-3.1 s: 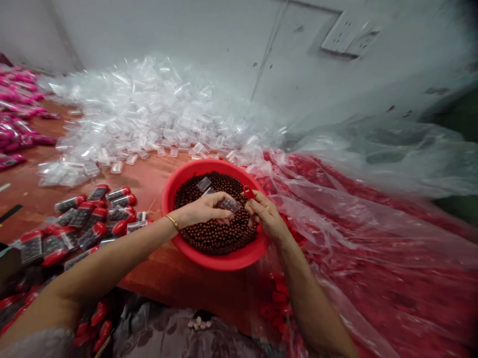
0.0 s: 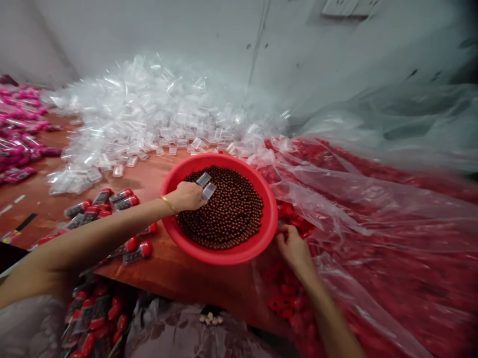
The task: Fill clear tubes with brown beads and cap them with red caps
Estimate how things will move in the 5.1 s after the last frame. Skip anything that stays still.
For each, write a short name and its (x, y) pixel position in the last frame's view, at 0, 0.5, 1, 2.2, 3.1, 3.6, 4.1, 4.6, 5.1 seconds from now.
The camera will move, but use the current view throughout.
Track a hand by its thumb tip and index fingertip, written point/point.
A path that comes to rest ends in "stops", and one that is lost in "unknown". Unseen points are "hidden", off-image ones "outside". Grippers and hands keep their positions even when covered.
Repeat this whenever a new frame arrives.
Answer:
clear tube: (206, 194) (219, 202) (204, 192) (237, 197) (225, 198) (222, 204) (225, 217) (214, 210) hidden
clear tube: (211, 188) (232, 205) (227, 176) hidden hidden hidden (204, 199) stops
red cap: hidden (251, 216) (238, 183) (267, 193) (236, 192) (230, 201) (234, 216) (222, 206) hidden
left hand: (207, 201)/(198, 199) (216, 208)/(213, 205) (202, 193)/(196, 190) (239, 205)/(239, 197) (234, 207)/(228, 204) (233, 212)/(231, 206) (230, 227)/(226, 229) (226, 216)/(219, 218) (122, 208)/(124, 198)
right hand: (279, 233)/(277, 229) (238, 219)/(241, 197) (226, 185)/(229, 177) (252, 190)/(248, 190) (240, 201)/(234, 184) (238, 211)/(225, 191) (246, 176)/(219, 172) (278, 184)/(247, 181) (284, 219)/(280, 209)

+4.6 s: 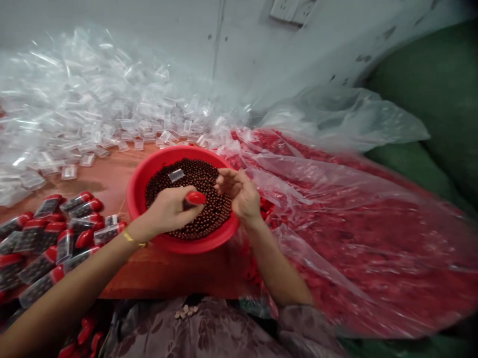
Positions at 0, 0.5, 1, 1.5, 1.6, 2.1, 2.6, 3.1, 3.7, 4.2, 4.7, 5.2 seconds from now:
clear tube: (179, 195) (179, 195) (186, 195) (193, 196) (195, 194) (206, 182) (200, 189) (192, 177) (194, 187) (197, 184) (195, 186) (194, 192)
red cap: hidden hidden (256, 212) (267, 218) (266, 217) (270, 217) (220, 181) (197, 205) (200, 170) (218, 172) (205, 180) (201, 186)
left hand: (201, 206)/(194, 210) (80, 216)/(82, 204) (179, 194)/(185, 199) (198, 199)/(190, 204) (204, 194)/(199, 198) (209, 192)/(210, 185) (206, 196)/(204, 190) (195, 186)/(195, 176) (202, 200)/(201, 189) (203, 194)/(201, 186) (204, 195)/(202, 185) (203, 199)/(198, 195)
right hand: (243, 171)/(218, 172) (252, 203)/(249, 195) (251, 213)/(252, 207) (260, 215)/(257, 219) (262, 214)/(257, 220) (273, 210)/(260, 213) (219, 186)/(215, 186) (205, 210)/(207, 213) (193, 178)/(199, 183) (207, 177)/(204, 176) (207, 183)/(200, 173) (203, 188)/(196, 182)

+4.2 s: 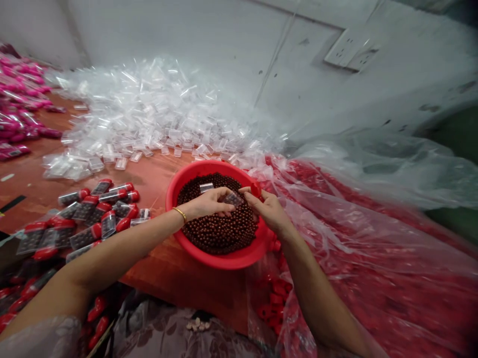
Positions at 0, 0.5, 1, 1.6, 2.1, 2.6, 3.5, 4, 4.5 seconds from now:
clear tube: (232, 199) (230, 200) (227, 205) (229, 226) (226, 221) hidden hidden hidden hidden
clear tube: (206, 187) (206, 187) (206, 187) (206, 187) (206, 187) (206, 187) (204, 196) (217, 194) (233, 191)
red cap: (255, 192) (241, 197) (235, 201) (236, 226) (236, 220) hidden hidden hidden hidden
left hand: (238, 210)/(235, 202) (238, 211)/(237, 201) (234, 214)/(229, 209) (226, 231)/(226, 228) (229, 225)/(222, 222) (160, 204)/(166, 196) (203, 195)/(199, 196) (225, 199)/(218, 202) (237, 202)/(240, 196)
right hand: (244, 194)/(238, 192) (243, 201)/(236, 188) (238, 204)/(230, 196) (242, 187)/(221, 184) (279, 194)/(244, 187) (278, 243)/(269, 234) (268, 229)/(264, 223) (267, 231)/(264, 223) (272, 228)/(263, 228)

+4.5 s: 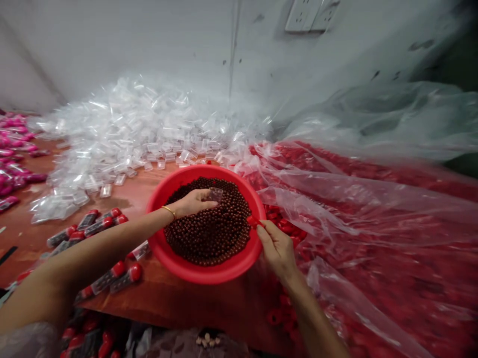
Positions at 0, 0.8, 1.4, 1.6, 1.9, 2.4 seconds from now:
clear tube: (215, 195) (214, 219) (212, 212) (209, 210) stops
red cap: (253, 222) (222, 200) (234, 201) (224, 200) (222, 200) (213, 207)
left hand: (219, 206)/(223, 199) (218, 230)/(218, 225) (215, 224)/(217, 219) (214, 224)/(216, 214) stops
right hand: (258, 228)/(250, 229) (214, 210)/(215, 210) (228, 205)/(226, 207) (230, 201)/(220, 203) (224, 207)/(220, 198) (222, 218)/(211, 202)

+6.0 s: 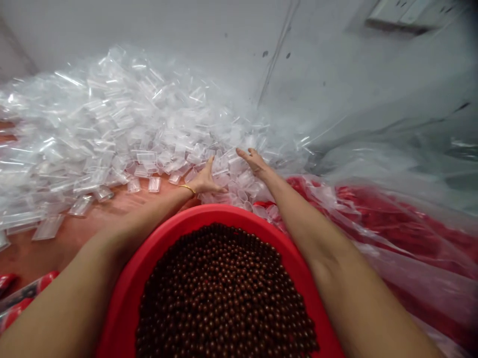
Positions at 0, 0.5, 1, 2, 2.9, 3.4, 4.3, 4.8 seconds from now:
bunch of clear tubes: (228, 169) (228, 165) (231, 234) (207, 264) stops
left hand: (223, 192)/(211, 155) (231, 180)/(225, 153) (210, 275)/(239, 235) outside outside outside/(279, 355) unknown

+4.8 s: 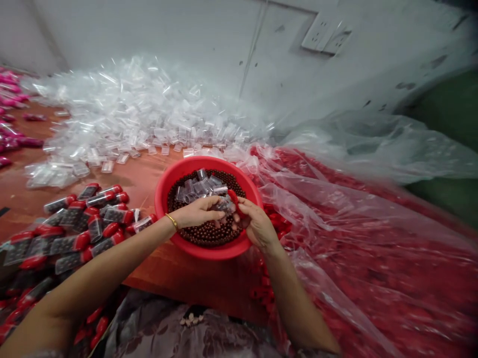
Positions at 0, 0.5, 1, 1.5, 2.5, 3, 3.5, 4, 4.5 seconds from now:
clear tube: (226, 206) (224, 199) (223, 200) (221, 200) (224, 230) (223, 216) hidden hidden hidden
red cap: (233, 197) (246, 189) (232, 199) (230, 196) (230, 228) (231, 213) hidden hidden hidden
red cap: hidden hidden hidden hidden hidden hidden hidden (269, 212) (243, 212)
left hand: (230, 216)/(231, 212) (226, 206)/(231, 199) (226, 207)/(227, 202) (229, 209)/(228, 205) (228, 239)/(224, 230) (232, 224)/(224, 219) (144, 212)/(149, 203) (207, 200)/(210, 201) (213, 200)/(214, 203)
right hand: (237, 204)/(233, 202) (235, 192)/(241, 190) (234, 203)/(233, 197) (237, 201)/(228, 192) (231, 196)/(216, 190) (270, 189)/(242, 186) (276, 225)/(274, 217) (276, 210)/(277, 211) (249, 215)/(245, 210)

